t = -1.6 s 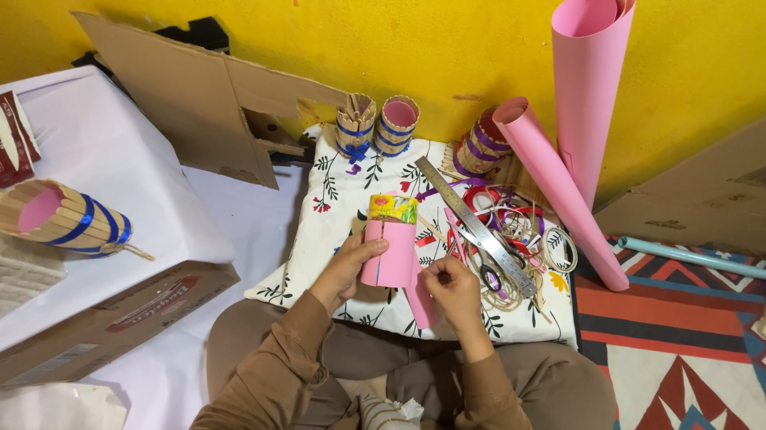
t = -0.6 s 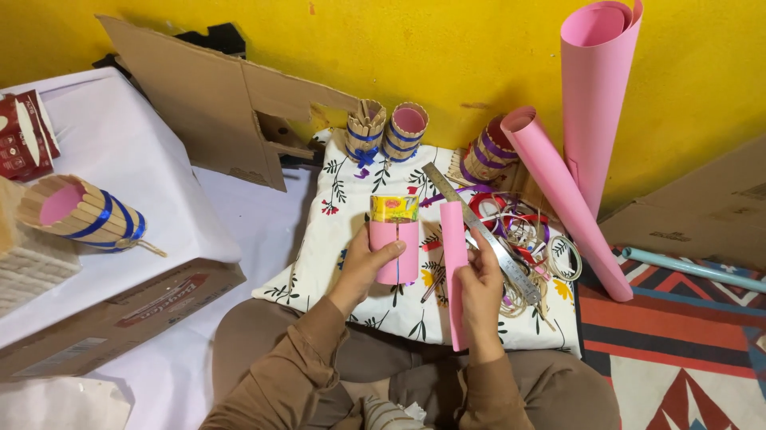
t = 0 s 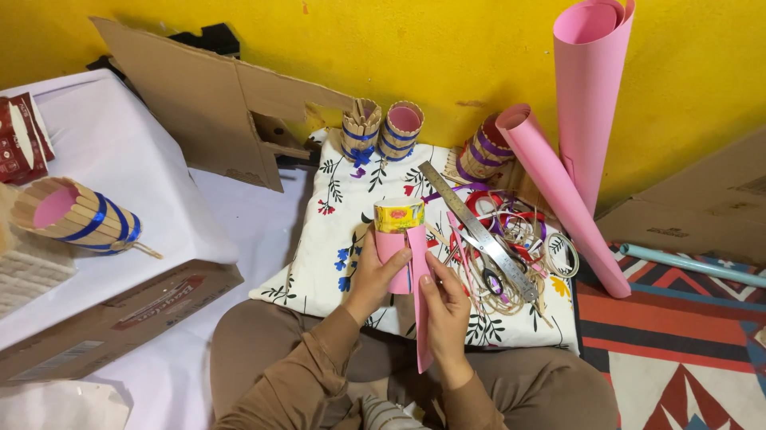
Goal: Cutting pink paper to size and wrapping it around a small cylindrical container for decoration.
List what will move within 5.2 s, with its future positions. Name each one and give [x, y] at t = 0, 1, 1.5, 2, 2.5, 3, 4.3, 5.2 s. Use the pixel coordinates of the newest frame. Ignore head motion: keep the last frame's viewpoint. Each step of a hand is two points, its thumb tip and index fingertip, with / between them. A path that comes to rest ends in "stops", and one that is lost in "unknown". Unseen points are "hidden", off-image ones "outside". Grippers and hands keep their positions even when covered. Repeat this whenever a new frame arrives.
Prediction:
yellow and blue cylindrical can: [400, 242] [397, 243] [376, 227] [377, 229] [389, 236] stops
wide pink paper rectangle: [401, 260] [396, 264] [387, 235] [395, 239] [402, 252] [404, 252] [374, 248] [384, 247]
narrow pink paper strip: [421, 299] [416, 299] [433, 310] [481, 323] [481, 323] [480, 325] [481, 254] [506, 266]
thin dark pencil: hidden [436, 293] [452, 284] [443, 263] [437, 257] [436, 279] stops
left hand: [406, 254]/[391, 221] [395, 254]/[384, 220] [371, 230]/[361, 208] [376, 223]/[358, 213] [395, 230]/[368, 224] [387, 232]/[359, 213] [346, 241]/[309, 218] [361, 242]/[356, 239]
right hand: [423, 280]/[425, 255] [416, 289]/[421, 268] [436, 286]/[439, 266] [448, 268]/[450, 256] [430, 264]/[439, 240] [432, 331]/[428, 312] [483, 250]/[492, 238] [550, 272]/[544, 265]

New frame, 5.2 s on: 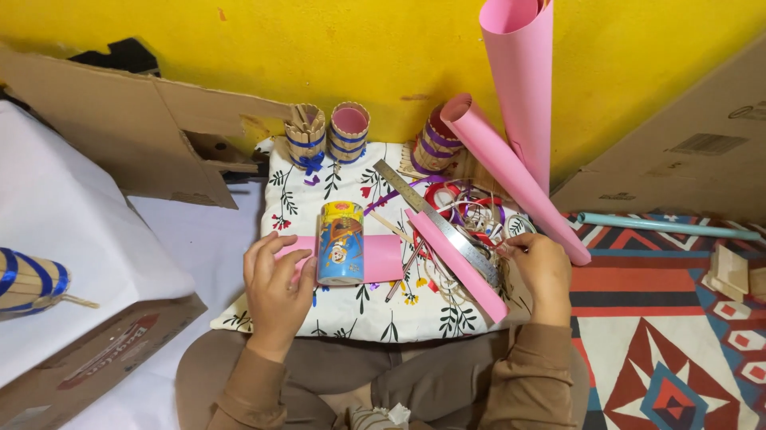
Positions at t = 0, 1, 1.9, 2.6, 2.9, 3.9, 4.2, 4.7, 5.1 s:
thin white tape roll: [519, 232] [488, 246] [416, 291] [413, 292] [412, 292] [409, 261] [405, 250] [407, 258] [400, 258]
left hand: [316, 255]/[310, 253] [385, 271]/[388, 261] [388, 268]/[390, 281] [389, 271]/[391, 282] [400, 276]/[401, 285] [406, 246]/[403, 258] [399, 233]/[401, 248] [409, 251]/[406, 258] [368, 231]/[374, 248]
right hand: [512, 253]/[507, 247] [500, 265]/[494, 255] [437, 300]/[425, 287] [432, 305]/[424, 287] [431, 301]/[430, 275] [420, 267]/[419, 241] [429, 256]/[428, 235] [418, 268]/[419, 244] [428, 271]/[428, 249]

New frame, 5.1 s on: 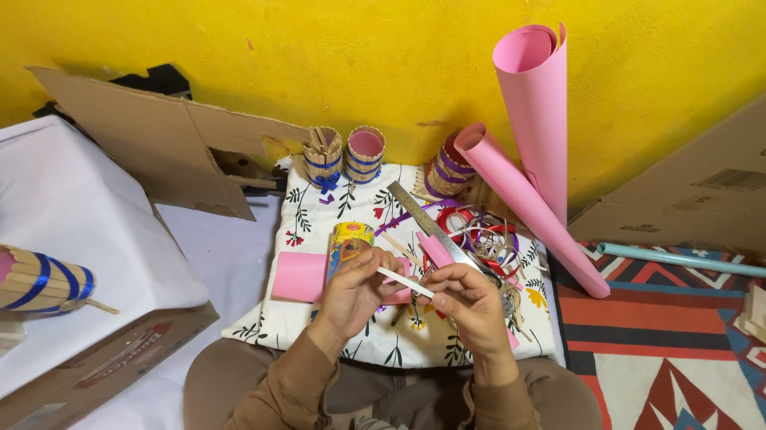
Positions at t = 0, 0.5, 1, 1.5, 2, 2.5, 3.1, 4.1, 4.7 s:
thin white tape roll: [406, 283] [414, 294] [414, 275] [426, 297] [428, 298] [432, 290] [439, 310] [430, 316] [430, 363]
left hand: [376, 254]/[382, 271] [406, 295]/[416, 294] [428, 311]/[435, 300] [440, 328]/[443, 323] [446, 328]/[446, 325] [451, 321]/[450, 314] [458, 334]/[457, 324] [451, 336]/[450, 329] [433, 354]/[435, 340]
right hand: [434, 298]/[435, 275] [438, 300]/[433, 286] [435, 311]/[442, 297] [452, 328]/[457, 320] [449, 327]/[455, 325] [456, 316]/[464, 301] [466, 336]/[473, 332] [476, 335]/[474, 318] [445, 338]/[447, 330]

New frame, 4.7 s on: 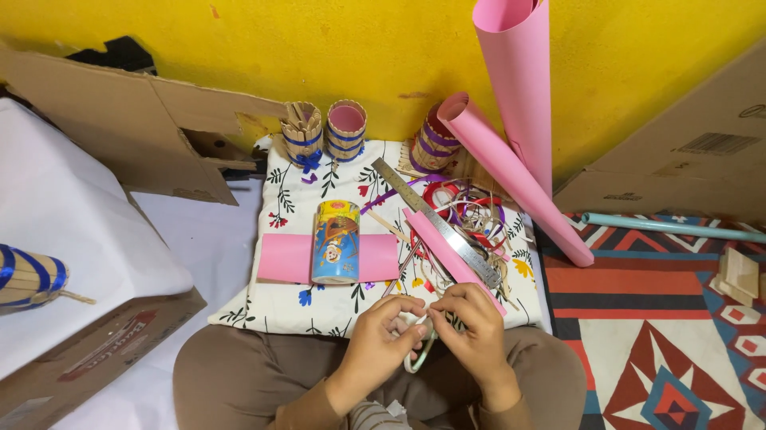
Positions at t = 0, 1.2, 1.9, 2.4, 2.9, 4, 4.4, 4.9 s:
thin white tape roll: [418, 342] [356, 292] [355, 289] [354, 288] [354, 288] [369, 291] [380, 309] [379, 314]
black-handled scissors: hidden hidden [468, 275] [450, 278] [454, 270] [483, 276] [438, 293] [442, 298]
steel ruler: [436, 221] [436, 221] [432, 220] [413, 235] stops
left hand: [421, 333]/[422, 319] [355, 280]/[359, 259] [355, 276]/[358, 255] [353, 275]/[355, 253] [354, 277]/[357, 254] [373, 278]/[374, 251] [391, 295]/[397, 264] [392, 302]/[402, 270]
right hand: [432, 317]/[434, 308] [539, 275]/[538, 267] [485, 261]/[485, 242] [460, 296]/[462, 284] [465, 286]/[466, 264] [477, 304]/[482, 264] [459, 338]/[450, 293] [458, 337]/[449, 299]

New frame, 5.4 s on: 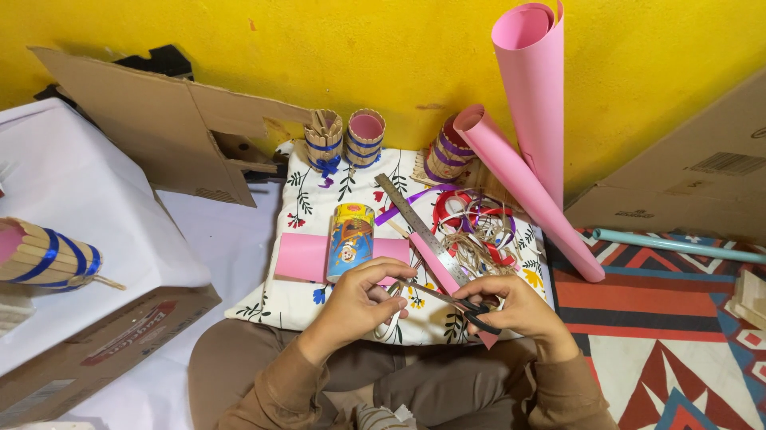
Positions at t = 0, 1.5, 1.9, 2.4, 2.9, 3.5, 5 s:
thin white tape roll: [389, 312] [389, 306] [391, 307] [390, 307] [376, 295] [394, 318] [426, 297]
black-handled scissors: [452, 301] [436, 307] [436, 308] [438, 309] [489, 285] [464, 284] [464, 284]
small white tape piece: hidden hidden hidden hidden [398, 255] [426, 287] hidden
left hand: [402, 302]/[413, 274] [404, 303]/[415, 264] [407, 304]/[416, 265] [406, 304]/[417, 265] [391, 307]/[387, 242] [397, 335]/[411, 260] [452, 333]/[451, 328]
right hand: [464, 336]/[456, 300] [462, 351]/[447, 305] [459, 352]/[447, 310] [456, 346]/[448, 310] [492, 308]/[495, 286] [447, 286]/[435, 267] [467, 303]/[500, 277]

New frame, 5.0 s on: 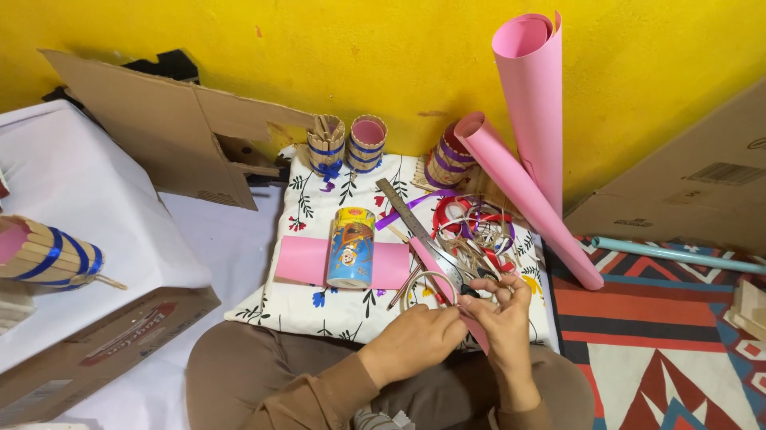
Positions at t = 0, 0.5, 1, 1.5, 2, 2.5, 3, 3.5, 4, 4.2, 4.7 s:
yellow and blue cylindrical can: [351, 247] [351, 247] [357, 241] [361, 204] [355, 204] stops
wide pink paper rectangle: [342, 263] [342, 263] [342, 263] [348, 261] [356, 255] [366, 251] [382, 290] [381, 282] [374, 275] stops
thin white tape roll: [430, 297] [461, 249] stops
small white tape piece: hidden hidden hidden hidden hidden [502, 211] [512, 211] [473, 221] hidden hidden hidden
left hand: [455, 334]/[454, 329] [399, 276]/[374, 250] [375, 265]/[325, 218] [359, 236]/[341, 179] [363, 223]/[333, 177] [301, 270]/[356, 286] [351, 316]/[377, 304] [352, 302]/[342, 281] [376, 298]/[367, 279] [379, 299]/[367, 287] [369, 316]/[385, 299]
right hand: [470, 306]/[503, 280] [485, 254]/[525, 234] [414, 254]/[434, 202] [401, 258]/[404, 206] [411, 240]/[447, 193] [449, 258]/[493, 220] [461, 268]/[502, 220] [435, 274]/[478, 228] [415, 276]/[468, 232] [407, 280]/[461, 233] [413, 278]/[451, 239]

